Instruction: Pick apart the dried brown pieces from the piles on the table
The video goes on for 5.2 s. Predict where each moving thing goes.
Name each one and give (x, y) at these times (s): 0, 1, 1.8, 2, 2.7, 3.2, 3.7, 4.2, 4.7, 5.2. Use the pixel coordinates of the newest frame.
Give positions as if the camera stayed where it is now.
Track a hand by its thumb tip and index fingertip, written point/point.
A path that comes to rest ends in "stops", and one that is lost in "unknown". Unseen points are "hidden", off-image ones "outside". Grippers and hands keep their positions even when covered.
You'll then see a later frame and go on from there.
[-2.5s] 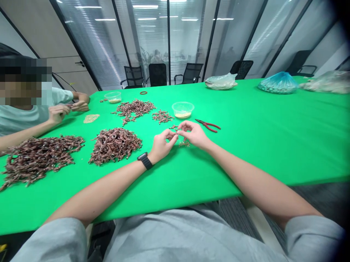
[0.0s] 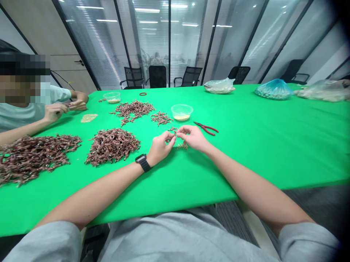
small dried brown piece: (175, 135) (174, 135) (175, 134) (175, 133) (173, 134) (174, 133) (166, 133) stops
left hand: (176, 139)/(175, 139) (176, 139)/(175, 140) (177, 139)/(175, 139) (176, 136)/(174, 137) (174, 133)/(176, 137) (177, 137)/(176, 136) (173, 132)/(169, 130) stops
right hand: (176, 135)/(176, 135) (175, 136)/(177, 134) (175, 135)/(177, 136) (175, 133)/(176, 130) (178, 133)/(173, 132) (178, 132)/(174, 132) (182, 139)/(181, 139) (186, 144)/(183, 146) (186, 144)/(181, 144) (184, 144)/(179, 144)

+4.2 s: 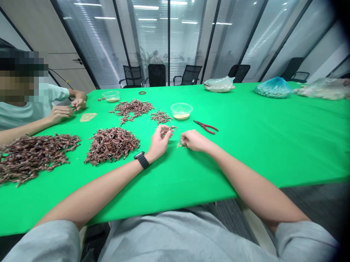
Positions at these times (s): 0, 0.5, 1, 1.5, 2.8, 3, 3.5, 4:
small dried brown piece: (166, 132) (166, 132) (165, 132) (173, 133) stops
right hand: (186, 143)/(183, 145) (186, 143)/(181, 142) (184, 143)/(179, 142) (179, 137)/(176, 136) (179, 134)/(178, 136) (179, 133)/(179, 136) (178, 132)/(176, 132) (177, 132)/(175, 133)

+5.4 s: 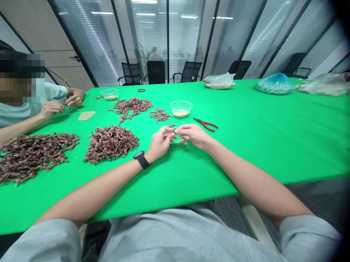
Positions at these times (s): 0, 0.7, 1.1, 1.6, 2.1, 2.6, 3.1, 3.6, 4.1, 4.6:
left hand: (177, 134)/(175, 133) (176, 133)/(173, 132) (176, 133)/(173, 131) (175, 132)/(173, 130) (176, 133)/(173, 130) (175, 134)/(174, 130) (175, 133)/(173, 129) (175, 133)/(173, 129) (176, 134)/(173, 124) (173, 136)/(173, 124)

